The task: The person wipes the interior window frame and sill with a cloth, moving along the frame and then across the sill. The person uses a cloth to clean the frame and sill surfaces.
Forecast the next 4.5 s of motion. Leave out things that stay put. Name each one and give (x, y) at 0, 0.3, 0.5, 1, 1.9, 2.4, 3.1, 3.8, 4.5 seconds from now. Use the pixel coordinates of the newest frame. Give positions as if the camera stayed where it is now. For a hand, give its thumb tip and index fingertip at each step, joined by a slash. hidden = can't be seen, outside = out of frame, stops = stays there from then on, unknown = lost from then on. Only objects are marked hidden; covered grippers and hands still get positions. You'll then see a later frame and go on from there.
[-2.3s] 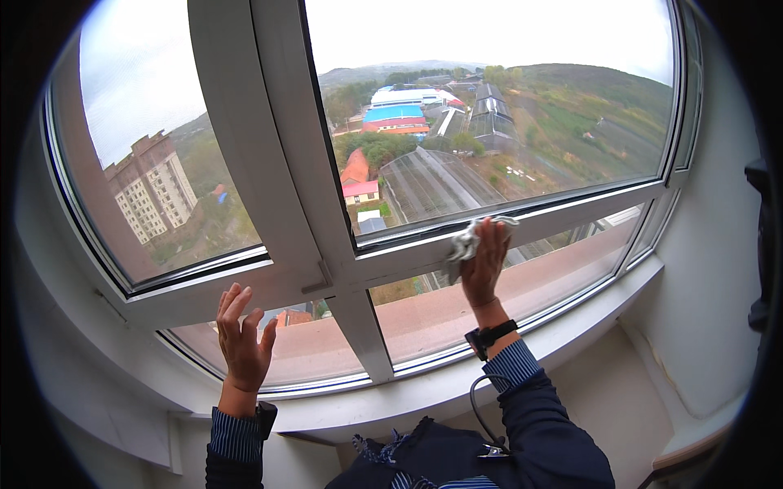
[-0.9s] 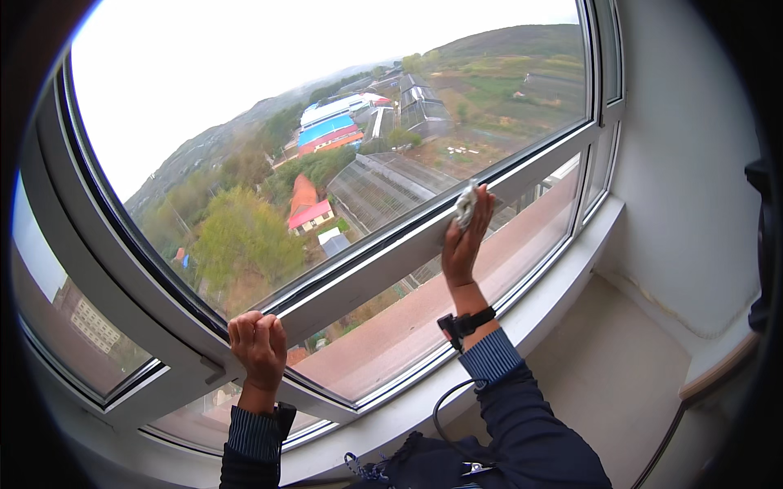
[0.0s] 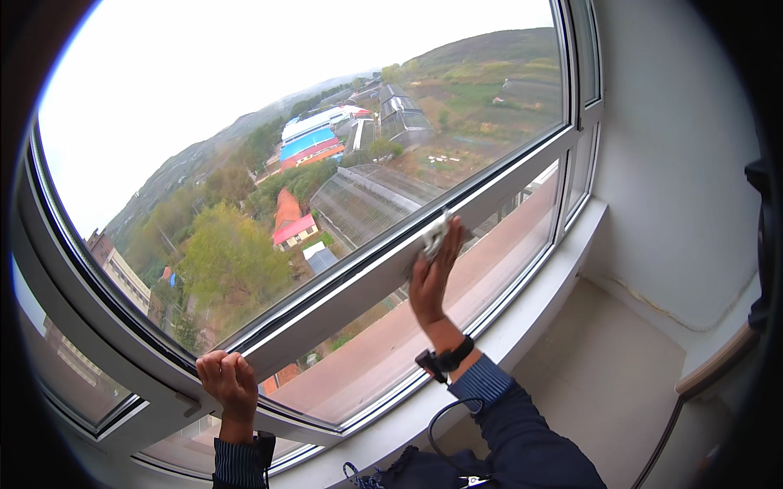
pale gray cleaning cloth: (436, 237) (488, 194) (521, 166) (530, 169) (409, 259) (512, 169) (512, 168) (516, 170) (558, 135)
left hand: (239, 356)/(237, 358) (237, 357)/(233, 361) (236, 357)/(233, 364) (238, 362)/(236, 370) (251, 348)/(248, 358) (435, 254)/(428, 253) (432, 221)/(428, 225) (426, 224)/(418, 234) (415, 231)/(408, 243)
right hand: (424, 255)/(449, 225) (475, 209)/(497, 188) (511, 168)/(528, 158) (521, 170)/(532, 166) (404, 274)/(414, 241) (504, 177)/(522, 160) (504, 181)/(517, 158) (515, 181)/(523, 160) (553, 141)/(563, 131)

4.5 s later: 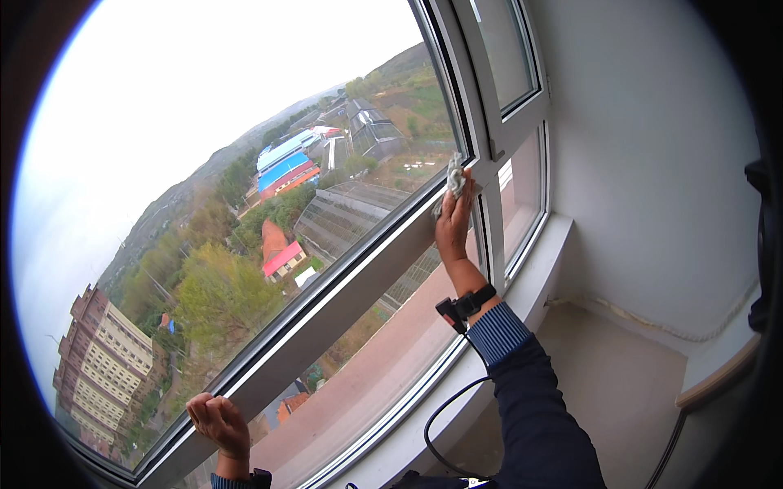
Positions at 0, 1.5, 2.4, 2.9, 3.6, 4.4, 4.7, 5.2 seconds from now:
pale gray cleaning cloth: (455, 180) (499, 307) (452, 361) (468, 343) (479, 356) (402, 443) (440, 401) (361, 480)
left hand: (222, 397)/(222, 406) (188, 412)/(190, 421) (180, 424)/(178, 423) (179, 418)/(177, 419) (179, 415)/(177, 417) (214, 395)/(209, 398) (285, 471)/(281, 469) outside
right hand: (448, 191)/(464, 170) (497, 302)/(499, 304) (448, 375)/(453, 360) (468, 356)/(468, 343) (468, 375)/(467, 358) (404, 457)/(390, 448) (436, 418)/(430, 400) outside/(354, 483)

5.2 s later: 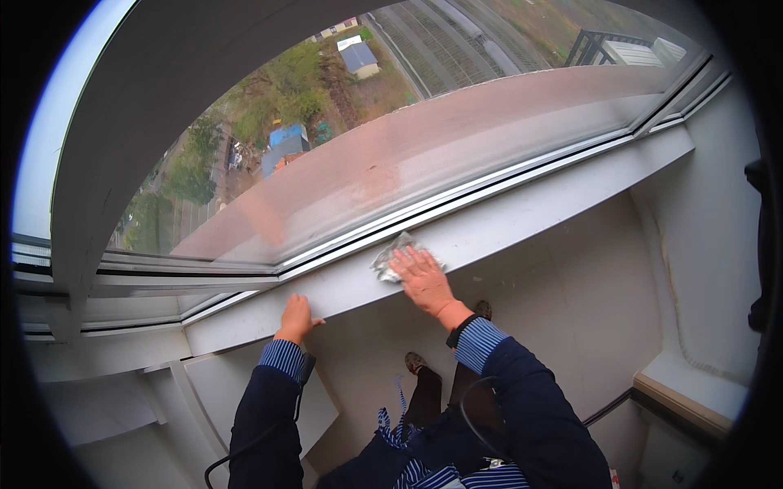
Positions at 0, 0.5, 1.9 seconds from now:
pale gray cleaning cloth: (401, 259) (385, 271) (359, 254)
right hand: (407, 282)/(392, 261) (383, 289)/(371, 266) (368, 276)/(353, 251)

